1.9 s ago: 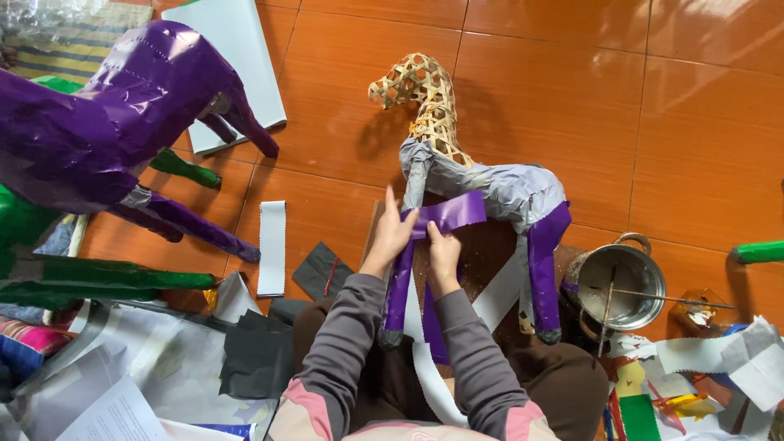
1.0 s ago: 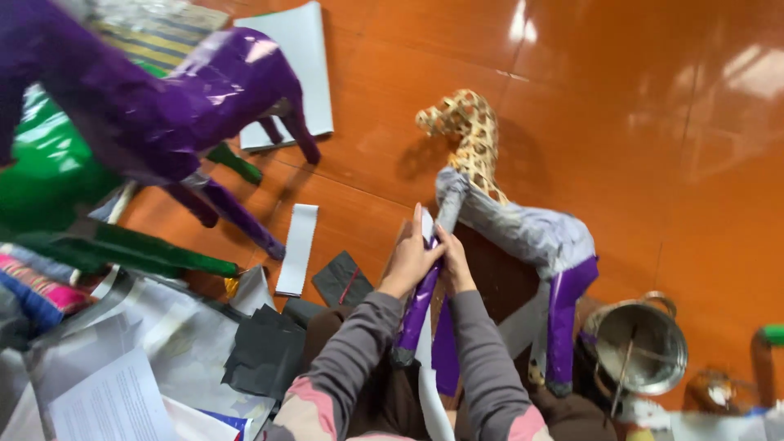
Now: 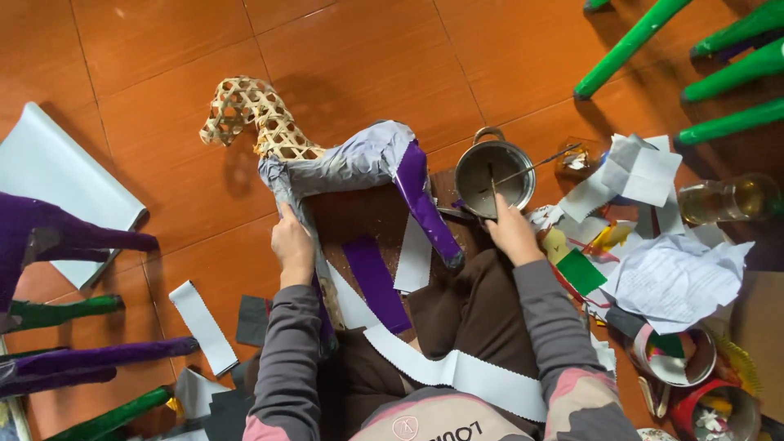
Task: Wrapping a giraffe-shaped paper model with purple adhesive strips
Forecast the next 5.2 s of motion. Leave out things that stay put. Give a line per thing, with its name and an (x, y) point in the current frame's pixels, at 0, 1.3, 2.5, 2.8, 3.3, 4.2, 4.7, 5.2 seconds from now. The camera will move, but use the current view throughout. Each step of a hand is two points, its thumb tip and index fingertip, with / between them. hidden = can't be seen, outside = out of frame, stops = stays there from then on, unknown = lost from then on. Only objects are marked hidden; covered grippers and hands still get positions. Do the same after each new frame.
wooden glue stick: (494, 190) (318, 241) (468, 201) hidden hidden (503, 218) stops
left hand: (295, 226)/(281, 202) (267, 226)/(270, 214) (278, 214)/(283, 212) (275, 223)/(271, 208) (262, 224)/(253, 205) (308, 258)/(280, 246) (307, 258)/(283, 245) (299, 259)/(285, 248)
right hand: (486, 223)/(495, 194) (339, 257)/(327, 245) (437, 211)/(437, 205) (300, 232)/(295, 229) (291, 213)/(301, 219) (292, 213)/(305, 222) (280, 215)/(279, 231) (300, 212)/(279, 223)

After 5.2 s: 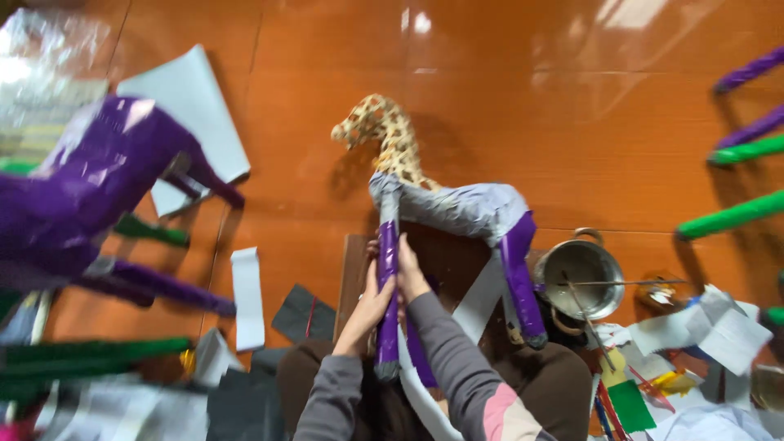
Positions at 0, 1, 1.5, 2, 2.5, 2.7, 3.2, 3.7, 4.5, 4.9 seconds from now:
giraffe-shaped bamboo and paper model: (441, 208) (406, 136) (394, 225) (372, 210) (363, 207) stops
black paper square: hidden hidden outside outside outside (560, 398) (513, 389) (476, 378) (480, 363) (439, 373)
black paper square: hidden hidden hidden hidden hidden hidden (532, 401) outside (660, 414) (660, 414)
left hand: (399, 277)/(382, 260) (360, 389)/(372, 334) (416, 340)/(414, 313) (383, 337)/(378, 327) (438, 403)/(438, 402) (484, 421)/(483, 384) (480, 401)/(478, 389) (428, 385)/(440, 381) (415, 381)/(415, 365) (397, 382)/(383, 360)
right hand: (399, 232)/(375, 233) (499, 371)/(499, 340) outside outside (613, 434)/outside (501, 422)/(506, 429) (477, 420)/(492, 422) outside (473, 370)/(471, 371) (451, 383)/(445, 377)

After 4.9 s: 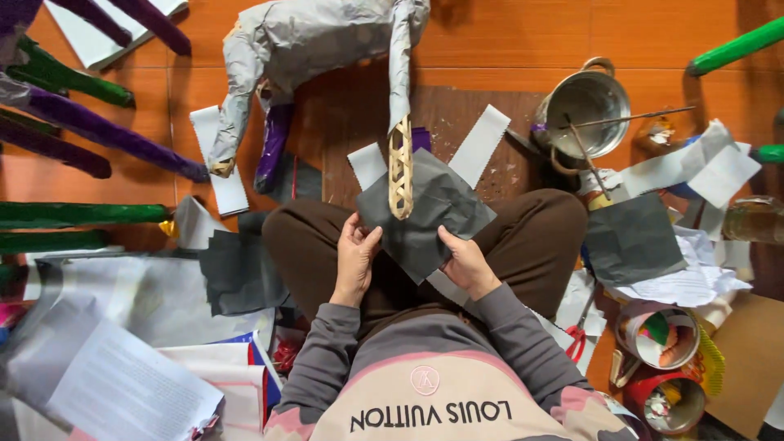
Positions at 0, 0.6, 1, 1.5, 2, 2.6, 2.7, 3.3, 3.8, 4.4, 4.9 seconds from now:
black paper square: (425, 214) (410, 216) (415, 224) (415, 214) (405, 208) (389, 195) (394, 199) (413, 207) (423, 203) (415, 194) (404, 206)
left hand: (383, 225)/(367, 208) (365, 202)/(389, 199) (373, 199)/(404, 207) (395, 242)/(414, 245) (371, 204)/(395, 205) (405, 198)/(388, 189) (408, 186)/(393, 180) (419, 172)/(397, 151) (426, 179)/(411, 165) (420, 172)/(412, 168) (421, 161)/(420, 166)
right hand: (438, 225)/(431, 222) (455, 218)/(458, 199) (438, 254)/(413, 219) (439, 217)/(435, 224) (430, 267)/(433, 220) (401, 174)/(407, 165) (399, 173)/(408, 159) (407, 166)/(407, 152) (425, 222)/(426, 236) (419, 200)/(429, 177) (413, 187)/(412, 185)

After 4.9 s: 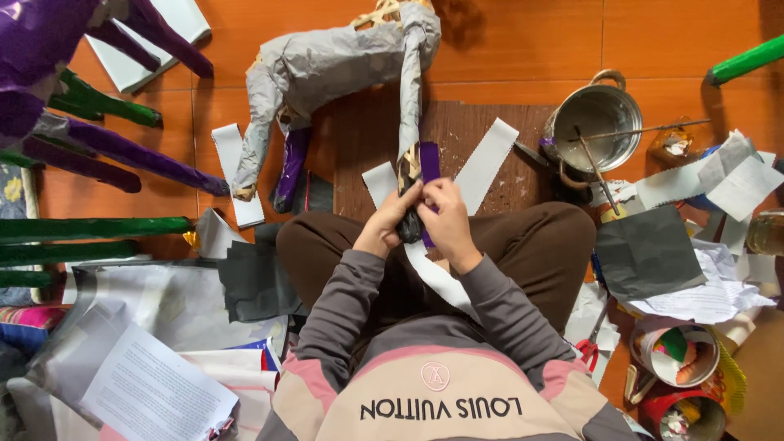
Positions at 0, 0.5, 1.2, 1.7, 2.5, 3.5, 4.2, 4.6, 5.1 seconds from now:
black paper square: (410, 220) (407, 218) (404, 219) (406, 217) (407, 225) (411, 223) (409, 240) stops
long purple strip with white backing: (451, 292) (418, 256) (424, 266) (438, 251) (619, 176) (534, 151) (490, 237) (493, 230) (490, 217)
left hand: (427, 177)/(427, 181) (421, 177)/(420, 185) (414, 176)/(419, 184) (416, 175)/(420, 184) (414, 183)/(419, 192) (414, 183)/(425, 192) (354, 207)/(377, 214) (396, 208)/(395, 217) (391, 204)/(392, 214)
right hand: (420, 201)/(418, 200) (413, 267)/(428, 248) (424, 273)/(429, 248) (446, 250)/(442, 230) (631, 116)/(634, 117) (530, 140)/(523, 126) (409, 232)/(396, 216) (417, 239)/(409, 212) (438, 216)/(447, 230)

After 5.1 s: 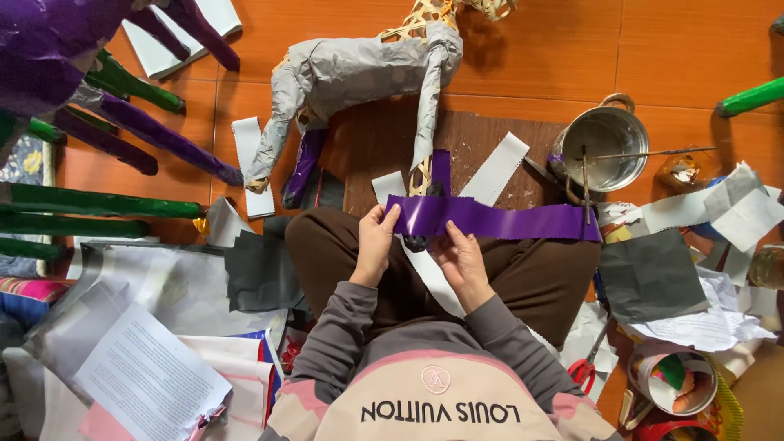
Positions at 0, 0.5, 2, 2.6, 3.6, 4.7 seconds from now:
long purple strip with white backing: (496, 222) (504, 220) (362, 194) (526, 141) (422, 197) (448, 150)
left hand: (399, 204)/(400, 214) (397, 218)/(394, 203) (346, 172)/(305, 156) (457, 194)/(430, 162) (441, 210)/(405, 176) (434, 181)/(417, 169)
right hand: (445, 219)/(453, 233) (441, 220)/(448, 230) (414, 182)/(406, 183) (436, 195)/(436, 207) (409, 185)/(410, 185) (444, 170)/(447, 179)

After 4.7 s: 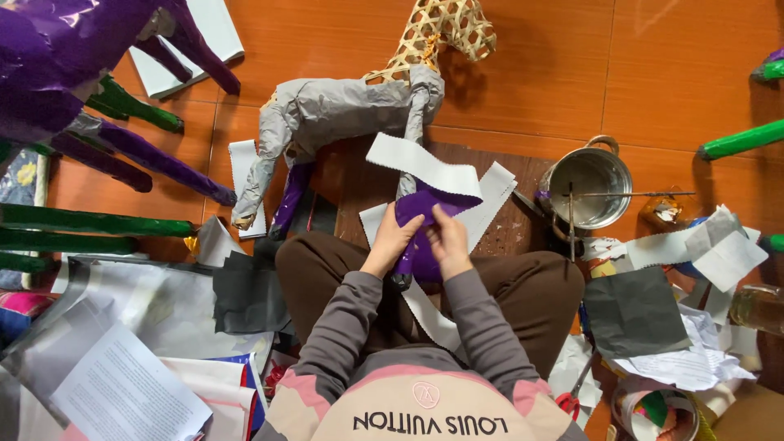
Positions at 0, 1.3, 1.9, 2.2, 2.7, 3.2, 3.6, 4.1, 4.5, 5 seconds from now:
giraffe-shaped bamboo and paper model: (350, 108) (361, 111) (354, 112) (356, 114) (364, 115) (363, 115) (355, 115) (363, 110) (367, 102) (364, 99)
black paper square: (401, 281) (408, 288) (404, 288) (405, 290) (416, 295) (409, 293) (408, 293) (408, 294) (409, 289) (404, 288)
long purple strip with white backing: (441, 184) (369, 168) (470, 174) (445, 179) (395, 184) (432, 121) (450, 162) (418, 174) (405, 153) (423, 162)
left hand: (426, 214)/(410, 201) (385, 170)/(347, 140) (429, 197)/(407, 179) (425, 204)/(407, 185) (437, 209)/(405, 174) (439, 140)/(433, 101) (427, 170)/(406, 159) (427, 183)/(412, 167) (433, 177)/(410, 141) (413, 152)/(395, 113)
right hand: (436, 203)/(440, 211) (401, 203)/(420, 178) (431, 192)/(434, 209) (435, 193)/(427, 197) (410, 175)/(410, 177) (413, 185)/(437, 160) (431, 173)/(432, 189) (429, 161)/(423, 164) (414, 138)/(410, 148) (459, 161)/(471, 153)

